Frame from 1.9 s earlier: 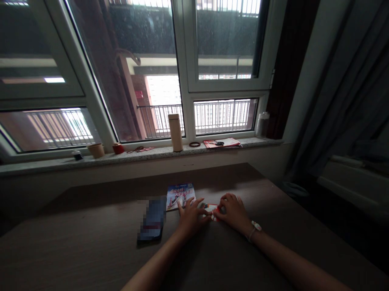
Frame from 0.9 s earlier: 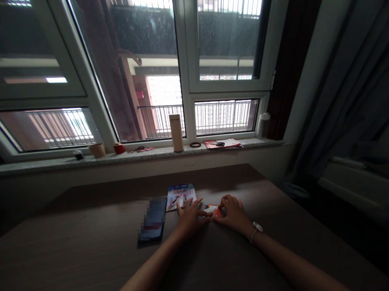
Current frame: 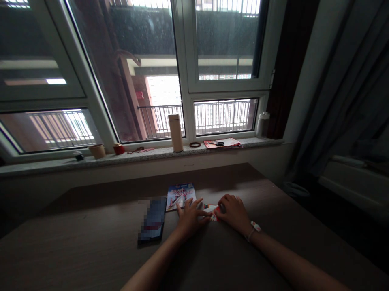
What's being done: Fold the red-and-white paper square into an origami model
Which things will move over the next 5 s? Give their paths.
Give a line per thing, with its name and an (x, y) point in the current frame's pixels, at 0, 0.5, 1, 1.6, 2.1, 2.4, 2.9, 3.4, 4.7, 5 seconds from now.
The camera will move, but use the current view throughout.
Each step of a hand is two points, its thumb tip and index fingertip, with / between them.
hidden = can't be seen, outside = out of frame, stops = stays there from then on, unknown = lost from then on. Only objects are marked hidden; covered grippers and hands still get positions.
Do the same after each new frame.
left hand: (209, 219)/(211, 216) (209, 219)/(211, 216) (209, 219)/(211, 215) (209, 219)/(211, 215) (208, 218)/(211, 215) (208, 218)/(211, 215) (206, 217)/(207, 207) (203, 216)/(204, 211) (203, 212)/(206, 205) (205, 214)/(205, 212)
right hand: (217, 210)/(219, 206) (220, 204)/(220, 204) (220, 203)/(218, 205) (216, 212)/(217, 205) (213, 220)/(216, 206) (213, 221)/(216, 206) (215, 213)/(216, 208) (217, 211)/(219, 206) (214, 214)/(214, 212) (216, 214)/(211, 212)

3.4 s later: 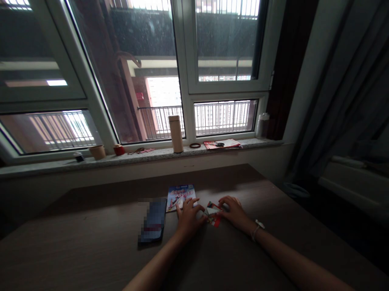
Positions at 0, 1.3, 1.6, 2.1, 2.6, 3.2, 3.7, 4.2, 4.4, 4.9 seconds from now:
left hand: (204, 217)/(205, 212) (204, 213)/(206, 206) (205, 215)/(205, 213) (208, 214)/(207, 212) (209, 215)/(210, 205) (209, 214)/(210, 204) (210, 214)/(209, 204) (209, 214)/(209, 204) (209, 215)/(209, 204) (210, 218)/(209, 210)
right hand: (217, 212)/(219, 207) (214, 216)/(214, 213) (216, 215)/(211, 213) (216, 215)/(213, 215) (215, 215)/(212, 210) (216, 215)/(210, 205) (217, 214)/(222, 215) (216, 215)/(208, 211) (216, 214)/(210, 214) (216, 214)/(210, 211)

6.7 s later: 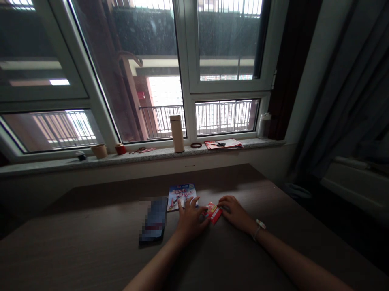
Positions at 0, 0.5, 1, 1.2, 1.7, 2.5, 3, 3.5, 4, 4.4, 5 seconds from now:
left hand: (209, 218)/(208, 210) (209, 219)/(208, 211) (208, 219)/(207, 212) (210, 223)/(210, 212) (211, 226)/(210, 213) (213, 227)/(208, 214) (213, 227)/(209, 213) (213, 227)/(209, 213) (213, 227)/(209, 214) (213, 218)/(208, 213) (214, 219)/(208, 212)

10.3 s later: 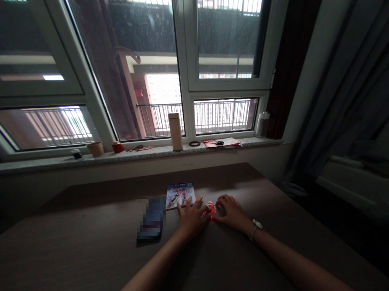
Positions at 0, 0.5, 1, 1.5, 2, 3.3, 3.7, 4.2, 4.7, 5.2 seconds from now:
right hand: (214, 217)/(216, 208) (214, 222)/(216, 207) (215, 214)/(216, 207) (215, 222)/(216, 207) (215, 209)/(216, 207) (216, 212)/(217, 207) (216, 207)/(216, 206) (218, 203)/(216, 204) (216, 209)/(212, 208) (217, 206)/(216, 207)

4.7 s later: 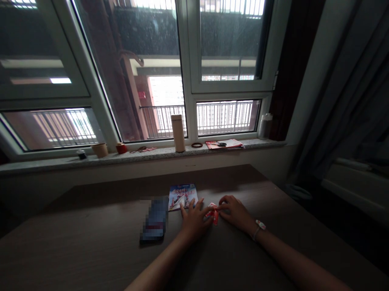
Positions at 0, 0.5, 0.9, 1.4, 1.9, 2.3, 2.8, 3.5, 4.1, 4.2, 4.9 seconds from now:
right hand: (220, 211)/(216, 210) (220, 208)/(219, 209) (220, 207)/(221, 210) (218, 209)/(220, 210) (218, 220)/(220, 210) (217, 225)/(220, 210) (218, 215)/(220, 210) (217, 217)/(216, 211) (221, 209)/(215, 206) (221, 209)/(215, 209) (217, 222)/(215, 214)

